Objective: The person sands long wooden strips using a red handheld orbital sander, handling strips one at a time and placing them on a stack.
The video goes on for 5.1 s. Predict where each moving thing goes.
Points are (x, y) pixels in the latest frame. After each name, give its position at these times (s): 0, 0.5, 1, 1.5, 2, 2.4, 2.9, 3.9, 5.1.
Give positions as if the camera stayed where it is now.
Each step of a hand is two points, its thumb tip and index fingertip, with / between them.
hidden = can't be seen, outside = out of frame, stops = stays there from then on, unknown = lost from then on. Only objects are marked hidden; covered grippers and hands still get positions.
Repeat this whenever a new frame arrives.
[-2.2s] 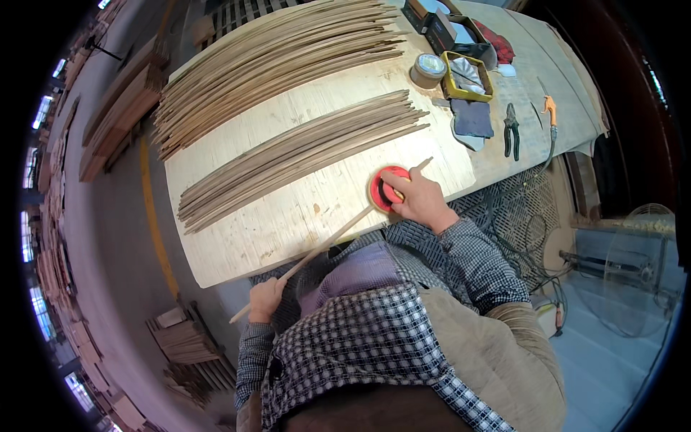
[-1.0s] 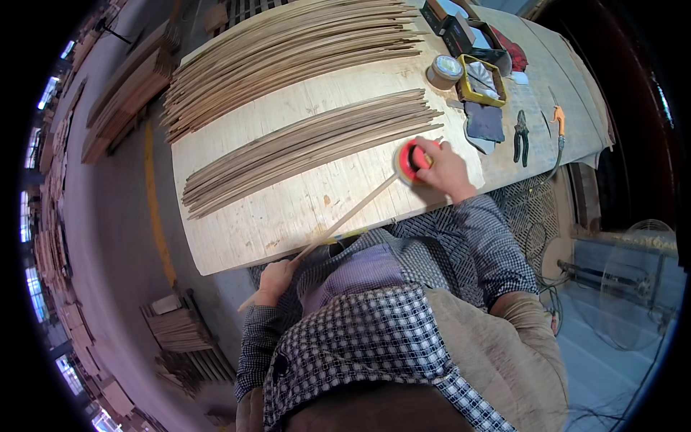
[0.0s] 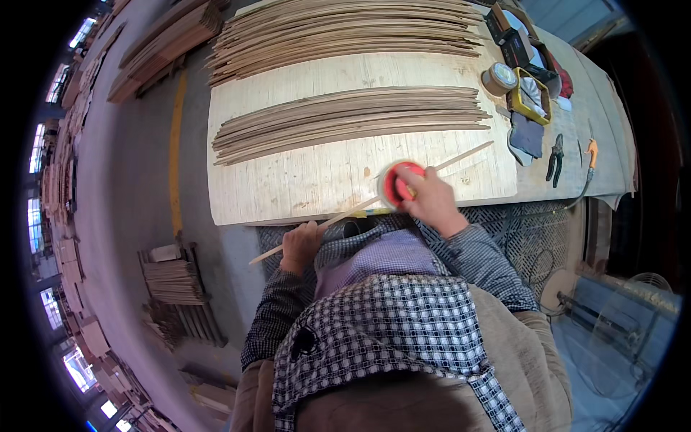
red round hand sander: (402, 185) (417, 184) (420, 189) (353, 214) (457, 172) (446, 169) (383, 201) (472, 160) (379, 198)
long thin wooden strip: (369, 202) (367, 206) (367, 207) (372, 205) (379, 203) (373, 208) (371, 210) (385, 201) (365, 211)
right hand: (406, 201)/(399, 170) (418, 200)/(414, 167) (425, 201)/(419, 166) (360, 226)/(344, 202) (461, 181)/(470, 151) (442, 170)/(446, 156) (388, 214)/(376, 196) (476, 171)/(482, 152) (384, 214)/(377, 189)

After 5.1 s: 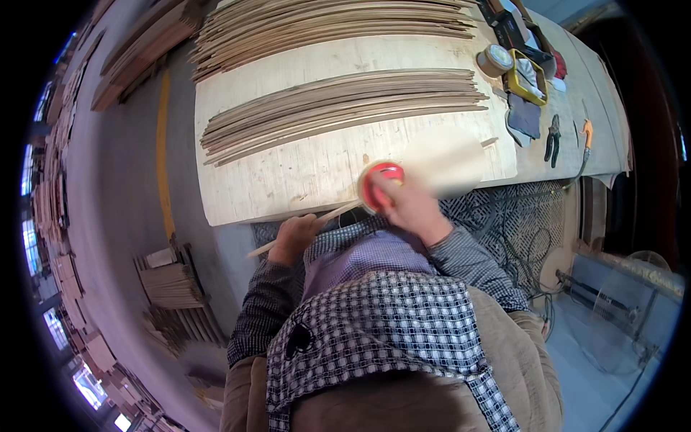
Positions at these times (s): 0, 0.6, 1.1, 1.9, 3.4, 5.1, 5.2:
red round hand sander: (381, 186) (482, 146) (502, 141) (405, 172) (376, 195) (466, 141) (463, 144)
long thin wooden strip: (365, 200) (387, 183) (386, 182) (369, 185) (374, 205) (378, 194) (380, 196)
left hand: (321, 223)/(316, 225) (319, 220)/(312, 220) (311, 223)/(299, 225) (323, 214)/(312, 217) (320, 229)/(310, 231) (320, 226)/(311, 231) (325, 226)/(316, 231)
right hand: (387, 202)/(378, 176) (482, 153)/(486, 145) (502, 136)/(503, 138) (401, 180)/(398, 162) (376, 199)/(374, 190) (462, 149)/(462, 137) (458, 146)/(458, 139)

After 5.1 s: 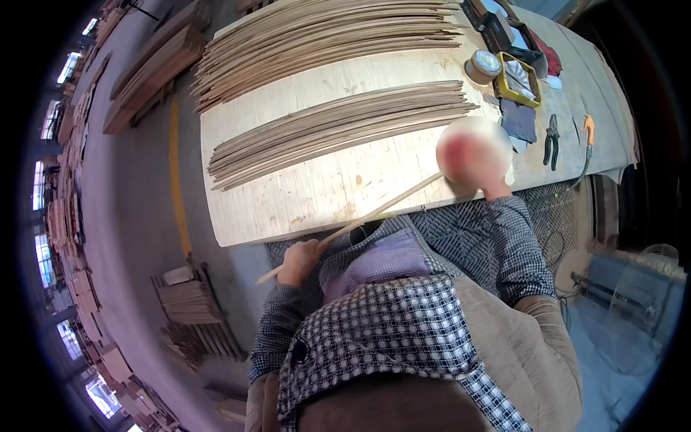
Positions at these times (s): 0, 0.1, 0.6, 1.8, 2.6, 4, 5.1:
red round hand sander: (459, 153) (455, 157) (425, 178) (376, 194) (371, 201) (471, 157) (467, 146)
long thin wooden strip: (378, 211) (379, 213) (375, 206) (357, 206) (347, 216) (354, 184) (365, 184)
left hand: (322, 244)/(315, 248) (326, 243)/(319, 249) (315, 243)/(308, 243) (313, 242)/(305, 246) (315, 238)/(304, 243) (288, 230)/(283, 229) (308, 210)/(305, 206)
right hand: (455, 162)/(455, 149) (449, 159)/(450, 152) (427, 191)/(419, 172) (376, 208)/(365, 190) (375, 219)/(362, 204) (472, 170)/(483, 132) (472, 161)/(486, 126)

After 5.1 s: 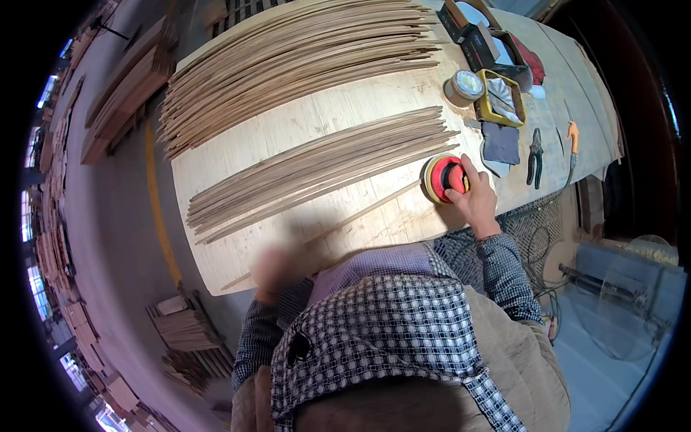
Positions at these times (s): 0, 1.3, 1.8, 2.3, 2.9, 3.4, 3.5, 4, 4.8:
red round hand sander: (445, 179) (468, 194) (438, 213) (444, 213) (442, 216) (441, 215) (443, 216) (434, 212) (450, 189)
long thin wooden strip: (343, 224) (348, 218) (300, 162) (291, 161) hidden hidden hidden hidden hidden
long thin wooden strip: hidden hidden hidden hidden (299, 106) (309, 113) (318, 111) (316, 146) (360, 242)
left hand: (290, 256)/(287, 253) (291, 256)/(287, 259) (249, 195)/(245, 192) (250, 165)/(247, 169) (212, 145)/(198, 149) (257, 141)/(249, 138) (259, 139)/(253, 139) (256, 201)/(250, 207) (301, 295)/(292, 299)
right hand: (450, 194)/(465, 157) (469, 205)/(484, 169) (442, 227)/(446, 195) (451, 232)/(457, 198) (446, 232)/(455, 197) (445, 231)/(455, 198) (445, 231)/(456, 198) (441, 227)/(444, 192) (453, 202)/(463, 168)

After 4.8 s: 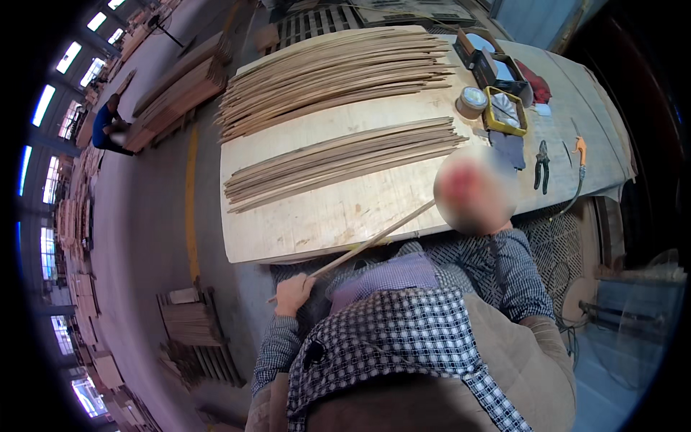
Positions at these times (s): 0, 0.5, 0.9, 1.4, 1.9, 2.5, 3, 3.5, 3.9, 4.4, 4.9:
red round hand sander: (458, 185) (353, 245) (416, 212) (430, 202) (355, 239) (467, 188) (467, 183) (457, 183) (445, 202) (396, 216) (369, 231)
long thin wooden strip: (377, 238) (367, 237) (374, 239) (374, 236) (370, 236) (385, 229) (383, 228) (370, 224) (371, 225) (370, 239) (372, 240)
left hand: (314, 279)/(305, 283) (319, 271)/(310, 273) (313, 271)/(305, 276) (319, 264)/(309, 268) (309, 270)/(300, 271) (304, 263)/(294, 265) (298, 264)/(289, 269) (301, 263)/(293, 268) (303, 270)/(295, 277) (315, 264)/(305, 270) (312, 264)/(303, 269)
right hand: (462, 198)/(468, 165) (359, 254)/(348, 240) (420, 216)/(417, 201) (430, 206)/(428, 183) (358, 250)/(346, 235) (465, 195)/(470, 180) (465, 193)/(469, 177) (461, 187)/(463, 176) (451, 205)/(455, 183) (401, 227)/(396, 198) (378, 246)/(366, 225)

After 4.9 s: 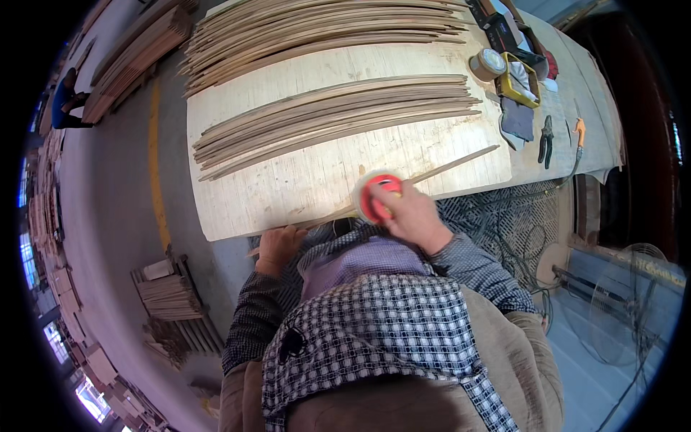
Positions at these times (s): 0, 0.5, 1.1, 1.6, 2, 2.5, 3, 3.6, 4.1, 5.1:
red round hand sander: (380, 198) (463, 166) (363, 200) (475, 155) (472, 153) (346, 214) (475, 157) (384, 188) (385, 189) (395, 190)
long thin wooden strip: (370, 201) (375, 201) (369, 197) (379, 192) (375, 196) (367, 201) (361, 199) stops
left hand: (304, 230)/(293, 236) (309, 230)/(295, 233) (294, 236)/(285, 236) (290, 238)/(276, 239) (294, 239)/(281, 240) (295, 241)/(282, 244) (289, 235)/(278, 240) (293, 233)/(286, 234) (301, 234)/(296, 232) (306, 232)/(297, 231)
right hand: (389, 215)/(376, 190) (467, 175)/(473, 143) (360, 220)/(348, 203) (470, 164)/(475, 149) (464, 161)/(469, 145) (348, 229)/(333, 211) (475, 162)/(482, 138) (392, 202)/(383, 174) (389, 205)/(378, 168) (402, 201)/(403, 166)

